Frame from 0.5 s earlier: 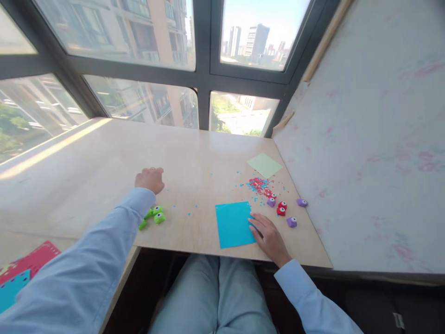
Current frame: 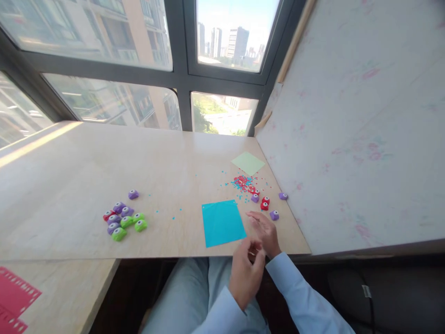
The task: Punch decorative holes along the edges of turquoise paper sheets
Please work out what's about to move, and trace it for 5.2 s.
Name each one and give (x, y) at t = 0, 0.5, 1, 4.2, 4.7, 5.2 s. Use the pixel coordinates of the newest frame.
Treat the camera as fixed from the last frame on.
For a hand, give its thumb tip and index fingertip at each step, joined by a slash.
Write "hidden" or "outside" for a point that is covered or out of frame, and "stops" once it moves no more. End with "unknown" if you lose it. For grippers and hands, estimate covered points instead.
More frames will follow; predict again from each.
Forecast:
left hand: (261, 250)/(263, 245) (297, 313)/(274, 280) (299, 331)/(276, 291) unknown
right hand: (252, 219)/(248, 216) (295, 233)/(290, 230) (303, 237)/(297, 233) (302, 292)/(283, 303) (289, 290)/(276, 295) (296, 242)/(304, 234)

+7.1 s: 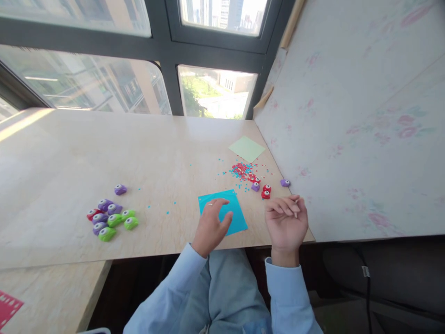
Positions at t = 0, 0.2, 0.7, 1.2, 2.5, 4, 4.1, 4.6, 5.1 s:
purple craft punch: (255, 186) (255, 186) (254, 187) (249, 195) (241, 201) (238, 203) stops
turquoise paper sheet: (222, 212) (222, 212) (222, 212) (223, 215) (222, 220) stops
left hand: (229, 212)/(229, 203) (231, 203)/(228, 191) (232, 207)/(229, 196) (233, 211)/(231, 200) (233, 218)/(231, 203) stops
right hand: (300, 199)/(301, 199) (262, 188)/(260, 186) (253, 190)/(252, 186) (249, 197)/(249, 192) (243, 203)/(238, 197) (239, 205)/(237, 199) (238, 203)/(237, 198) (240, 206)/(237, 199) (242, 204)/(242, 196)

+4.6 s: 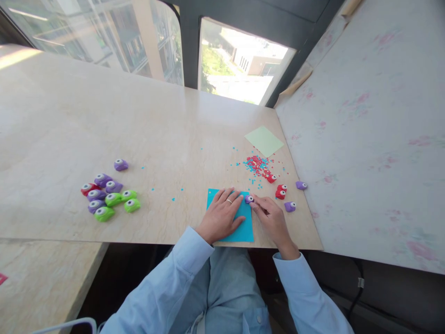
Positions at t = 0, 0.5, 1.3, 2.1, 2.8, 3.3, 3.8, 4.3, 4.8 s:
purple craft punch: (250, 199) (250, 200) (249, 200) (250, 200) (250, 200) (265, 194) (238, 202) (198, 214) (195, 197)
left hand: (245, 218)/(245, 198) (245, 218)/(245, 198) (245, 219)/(246, 200) (245, 219)/(245, 203) (244, 217)/(244, 204) (244, 218)/(244, 204) (220, 194)/(222, 188) (205, 225)/(201, 205) (196, 201)/(198, 192)
right hand: (253, 204)/(249, 195) (256, 202)/(255, 193) (248, 198)/(255, 201) (247, 201)/(256, 205) (249, 196)/(252, 195) (263, 199)/(263, 190) (242, 207)/(232, 199) (231, 224)/(224, 205) (253, 204)/(256, 189)

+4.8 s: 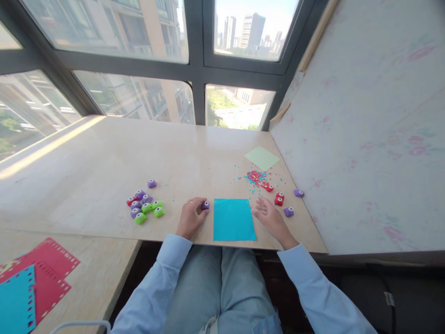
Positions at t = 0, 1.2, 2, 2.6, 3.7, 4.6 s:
right hand: (253, 208)/(256, 197) (245, 201)/(248, 192) (219, 211)/(221, 201) (218, 212)/(219, 201) stops

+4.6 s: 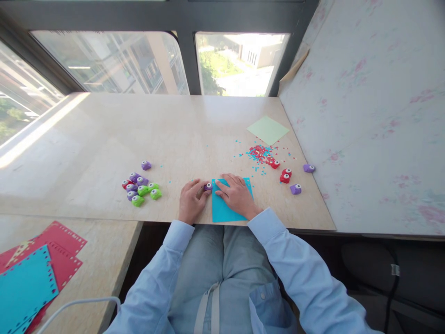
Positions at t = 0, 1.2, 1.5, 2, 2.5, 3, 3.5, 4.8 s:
left hand: (209, 190)/(208, 182) (208, 189)/(211, 183) (208, 188)/(209, 182) (210, 189)/(209, 185) (202, 187)/(200, 181) (204, 178)/(192, 188) (213, 186)/(199, 190) (214, 184)/(197, 184)
right hand: (217, 193)/(215, 183) (223, 205)/(220, 193) (222, 202)/(218, 189) (219, 204)/(218, 190) (237, 195)/(235, 183) (262, 191)/(259, 189) (264, 191)/(260, 191) (248, 203)/(245, 195)

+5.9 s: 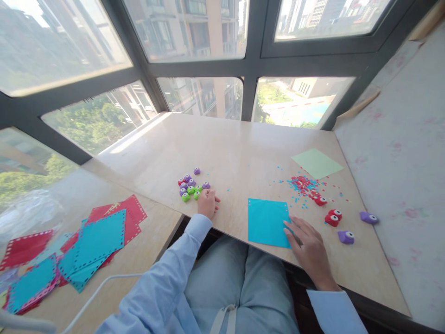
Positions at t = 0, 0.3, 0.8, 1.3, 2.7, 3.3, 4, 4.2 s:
red craft punch: (332, 221) (332, 221) (332, 221) (329, 221) (307, 225) (302, 222) (295, 218) (294, 216)
left hand: (213, 190)/(217, 193) (248, 201)/(249, 199) (258, 209)/(256, 200) (256, 209)/(257, 201) (266, 208)/(264, 195) (282, 214)/(278, 208) (288, 222)/(281, 208) (287, 222)/(281, 208)
right hand: (287, 232)/(284, 223) (287, 230)/(284, 222) (320, 226)/(318, 219) (319, 221)/(318, 215) (305, 221)/(303, 222) (303, 226)/(299, 215) (294, 218)/(295, 215) (292, 217)/(293, 212)

